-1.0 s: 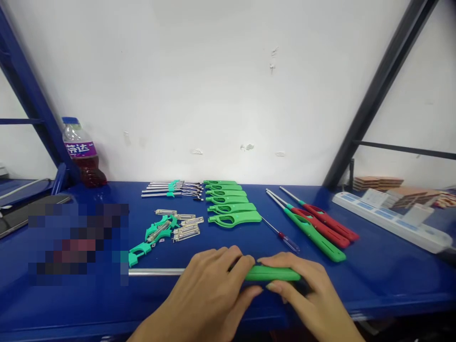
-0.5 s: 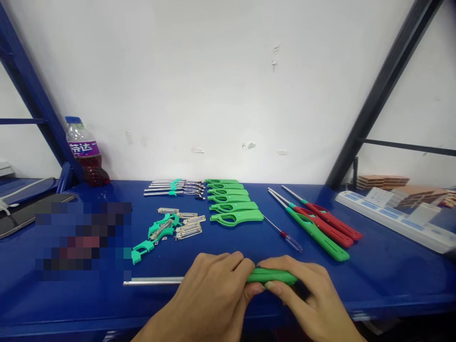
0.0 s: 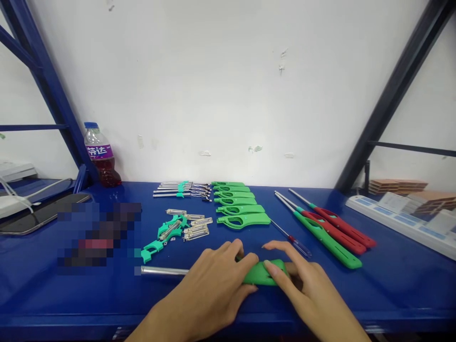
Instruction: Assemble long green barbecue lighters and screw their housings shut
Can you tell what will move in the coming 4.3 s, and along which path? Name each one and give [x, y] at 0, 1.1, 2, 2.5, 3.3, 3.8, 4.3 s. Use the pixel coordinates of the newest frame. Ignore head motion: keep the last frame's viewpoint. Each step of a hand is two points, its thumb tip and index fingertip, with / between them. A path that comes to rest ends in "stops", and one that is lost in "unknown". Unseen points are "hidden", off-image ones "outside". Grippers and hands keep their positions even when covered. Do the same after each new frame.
small screwdriver with red and clear handle: [291, 238] [291, 240] [289, 240] [290, 240] [325, 237] [306, 252] [305, 254]
left hand: [249, 287]/[255, 270] [174, 237]/[182, 244] [178, 234]/[179, 244] [175, 235]/[177, 243] [223, 242]/[231, 249] [243, 256]/[253, 262] [253, 266]/[261, 273]
right hand: [266, 262]/[261, 251] [302, 245]/[297, 242] [299, 249]/[293, 244] [300, 250]/[294, 247] [353, 241]/[366, 232] [332, 240]/[335, 239] [324, 242]/[326, 238]

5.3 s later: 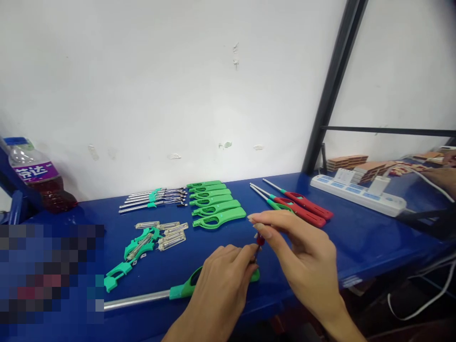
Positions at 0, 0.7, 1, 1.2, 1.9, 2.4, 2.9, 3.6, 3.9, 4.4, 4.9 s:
long green barbecue lighter: [192, 286] [172, 298] stops
small screwdriver with red and clear handle: [259, 242] [239, 240] [232, 243] [232, 238] [232, 239] [235, 240] stops
left hand: [248, 263]/[259, 256] [223, 278]/[232, 264] [224, 279]/[231, 274] [224, 280]/[233, 271] [226, 281]/[234, 266] [226, 280]/[234, 267] stops
right hand: [261, 224]/[251, 222] [230, 220]/[226, 223] [220, 229]/[206, 215] [232, 227]/[221, 207] [234, 229]/[222, 214] [243, 227]/[225, 218] [245, 228]/[227, 219] [230, 234]/[227, 223] [234, 229]/[223, 218] [224, 237]/[219, 225] [226, 237]/[221, 227]

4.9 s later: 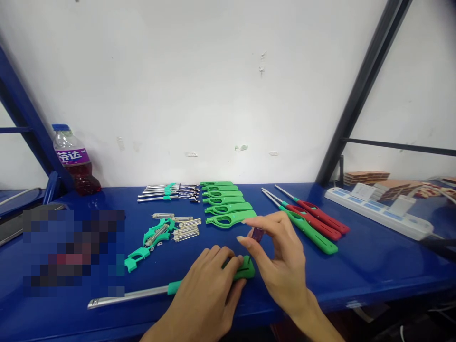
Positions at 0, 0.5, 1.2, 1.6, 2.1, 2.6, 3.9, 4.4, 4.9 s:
long green barbecue lighter: [190, 284] [189, 284] [189, 284] [189, 284] [190, 284] [190, 284] hidden [329, 254] [329, 254]
small screwdriver with red and clear handle: [255, 240] [255, 241] [253, 241] [251, 242] [253, 241] [255, 241] hidden hidden [335, 249]
green lighter housing half, ribbed inside: [232, 219] [232, 219] [232, 219] [232, 219] [232, 219] [232, 219] [232, 219] [238, 216] [232, 237]
green lighter housing half, cover: hidden hidden hidden hidden hidden hidden [229, 216] [232, 214] [230, 232]
right hand: [246, 234]/[244, 223] [253, 235]/[244, 222] [253, 234]/[243, 224] [257, 234]/[243, 215] [254, 234]/[243, 221] [249, 235]/[242, 226] unknown

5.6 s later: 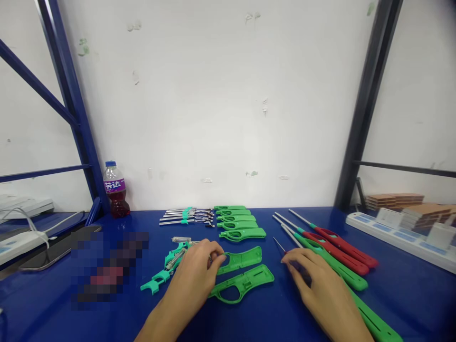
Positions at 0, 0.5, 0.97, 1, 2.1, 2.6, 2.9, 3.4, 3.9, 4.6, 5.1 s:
green lighter housing half, ribbed inside: [242, 283] [241, 283] [242, 282] [242, 282] [246, 284] [242, 310] stops
metal nozzle tube with teal collar and wires: [185, 221] [185, 221] [185, 221] [185, 221] [187, 215] [188, 237] [189, 257] [192, 315] stops
left hand: [220, 257]/[223, 262] [213, 238]/[210, 231] [187, 224]/[187, 217] [187, 224]/[186, 217] [186, 216]/[185, 213] unknown
right hand: [291, 263]/[283, 264] [269, 295]/[259, 281] [268, 297]/[259, 285] [268, 298]/[260, 286] [270, 296]/[266, 297] [272, 316]/[267, 312] [274, 321]/[269, 311] [275, 323]/[269, 311] [275, 322]/[269, 308] [271, 319]/[268, 311] [271, 319]/[268, 311]

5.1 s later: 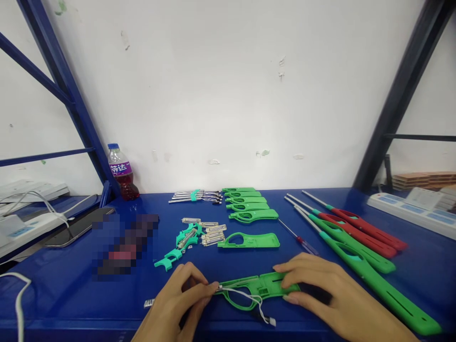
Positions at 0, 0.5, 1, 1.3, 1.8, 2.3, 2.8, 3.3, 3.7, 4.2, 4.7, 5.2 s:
green lighter housing half, ribbed inside: [257, 289] [257, 288] [257, 288] [257, 283] [263, 282] stops
metal nozzle tube with teal collar and wires: [202, 292] [202, 291] [202, 292] [202, 288] [208, 279] stops
left hand: [207, 290]/[219, 295] [205, 291]/[223, 290] [205, 294]/[221, 286] [214, 287]/[223, 285] [217, 278]/[225, 276] [217, 279]/[224, 278] [210, 271]/[216, 263] [186, 248]/[188, 251] [199, 239]/[201, 241] [189, 238]/[192, 243] [187, 237]/[189, 241] [184, 237]/[187, 241]
right hand: [286, 297]/[281, 289] [286, 297]/[280, 289] [286, 297]/[282, 290] [287, 304]/[282, 283] [269, 305]/[272, 302] [272, 296]/[270, 294] [271, 291]/[270, 291] stops

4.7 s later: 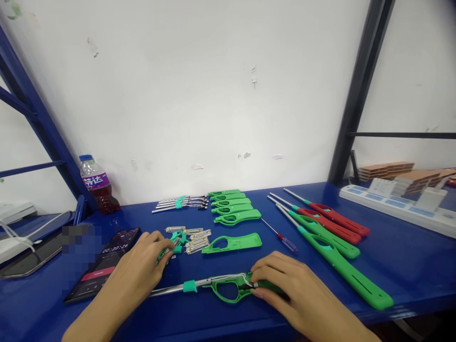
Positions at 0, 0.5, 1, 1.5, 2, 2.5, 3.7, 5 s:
teal plastic trigger: [163, 254] [164, 255] [169, 251] [221, 285] [234, 286] [237, 287] stops
left hand: [170, 248]/[173, 251] [167, 248]/[171, 252] [166, 247]/[173, 248] [192, 285]/[216, 275] [207, 289]/[228, 283] [223, 282]/[229, 286] [211, 284]/[233, 279] [227, 292]/[239, 279]

